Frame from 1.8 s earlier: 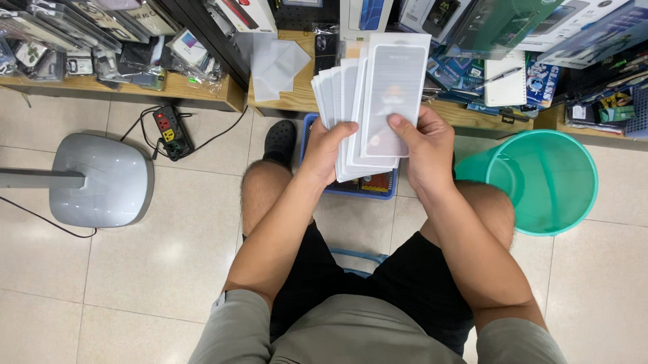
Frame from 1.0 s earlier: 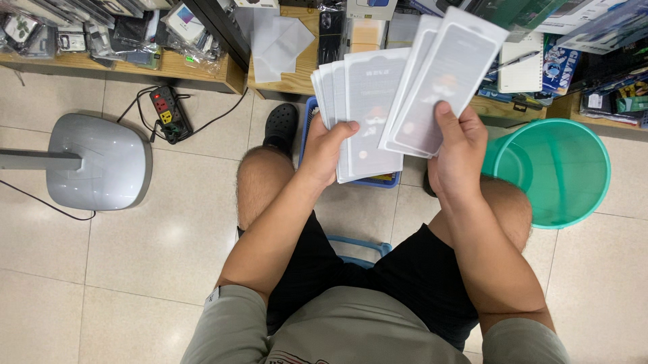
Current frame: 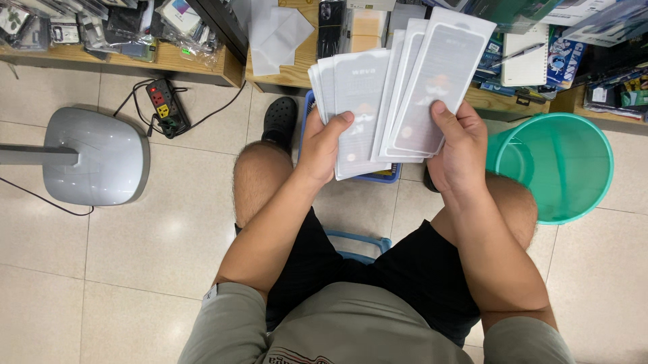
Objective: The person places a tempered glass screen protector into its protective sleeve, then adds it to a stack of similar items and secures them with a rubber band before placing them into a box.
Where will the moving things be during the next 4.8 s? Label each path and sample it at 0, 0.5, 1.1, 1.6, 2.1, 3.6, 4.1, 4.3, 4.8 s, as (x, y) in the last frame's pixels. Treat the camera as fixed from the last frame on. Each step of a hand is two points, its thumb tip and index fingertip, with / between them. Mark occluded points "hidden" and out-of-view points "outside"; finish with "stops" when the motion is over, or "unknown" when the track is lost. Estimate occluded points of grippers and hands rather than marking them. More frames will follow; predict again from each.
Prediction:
stack of sleeved screen protectors: (395, 99) (382, 106) (381, 109) (377, 110) (375, 113) (312, 224) (310, 51) (308, 42) (296, 11)
left hand: (353, 113)/(351, 99) (369, 113)/(358, 99) (370, 110)/(361, 101) (364, 103)/(355, 100) (345, 102)/(350, 87) (293, 264)/(251, 171) (263, 18)/(331, 7) (272, 18)/(324, 9) outside
right hand: (437, 99)/(436, 93) (407, 114)/(413, 106) (401, 116)/(408, 108) (395, 116)/(402, 109) (385, 121)/(390, 113) (318, 246)/(312, 228) (406, 63)/(404, 81) (393, 96)/(389, 103) (377, 95)/(380, 93)

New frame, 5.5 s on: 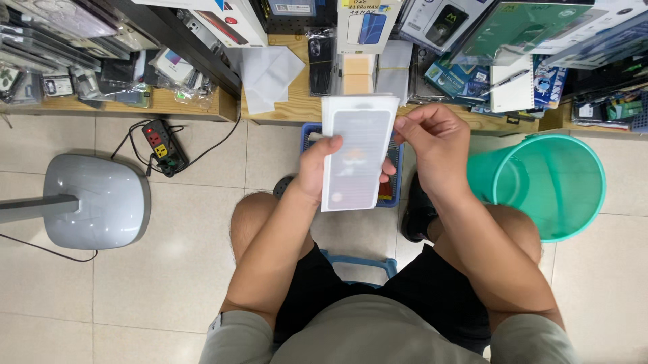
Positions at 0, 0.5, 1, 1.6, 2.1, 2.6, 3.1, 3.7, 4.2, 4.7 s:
stack of sleeved screen protectors: (356, 153) (363, 156) (378, 168) (383, 179) (367, 154) (368, 153) (373, 148) (392, 131) stops
yellow rubber band: hidden (406, 138) hidden hidden (376, 167) (368, 150) (372, 148) (390, 136) (389, 129) (392, 134)
left hand: (339, 136)/(386, 136) (344, 149)/(391, 137) (398, 168)/(400, 154) (394, 173)/(401, 161) (372, 140)/(371, 132) (348, 120)/(377, 125) (362, 124)/(376, 129) (369, 134)/(374, 128) (368, 134)/(367, 120) (372, 139)/(373, 138)
right hand: (395, 120)/(406, 120) (433, 120)/(433, 108) (414, 158)/(415, 121) (396, 173)/(386, 173) (390, 175)/(387, 169) (389, 158)/(400, 146) (390, 142)/(389, 135) (409, 126)/(404, 122) (413, 122)/(408, 118) (411, 123)/(408, 119)

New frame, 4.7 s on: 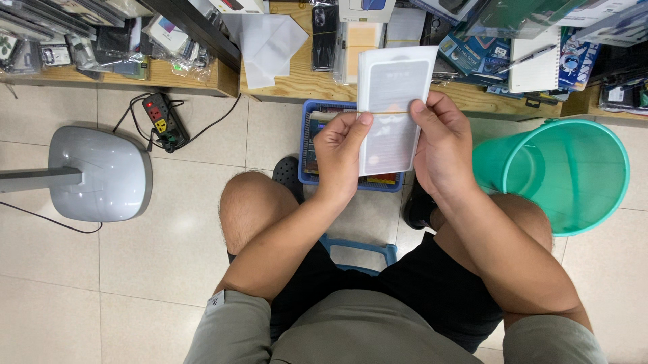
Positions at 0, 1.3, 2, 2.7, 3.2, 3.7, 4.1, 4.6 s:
stack of sleeved screen protectors: (393, 109) (392, 100) (497, 71) (443, 87) (453, 68) (433, 71) (421, 75) hidden
yellow rubber band: (391, 112) (381, 100) (499, 55) (455, 65) (459, 51) (428, 57) (421, 59) hidden
blue Airbag screen protector box: (317, 133) hidden (325, 140) (370, 122) (380, 120) (385, 126) (377, 130) (373, 125)
left hand: (368, 117)/(370, 117) (329, 93)/(337, 61) (343, 137)/(320, 114) (380, 142)/(365, 72) (389, 139)/(372, 78) (392, 152)/(379, 86) (382, 155)/(367, 89) (384, 143)/(350, 82)
right hand: (412, 100)/(409, 96) (408, 98)/(404, 81) (533, 60)/(529, 46) (486, 76)/(476, 50) (493, 62)/(490, 44) (455, 66)/(467, 33) (440, 73)/(454, 53) (415, 93)/(436, 64)

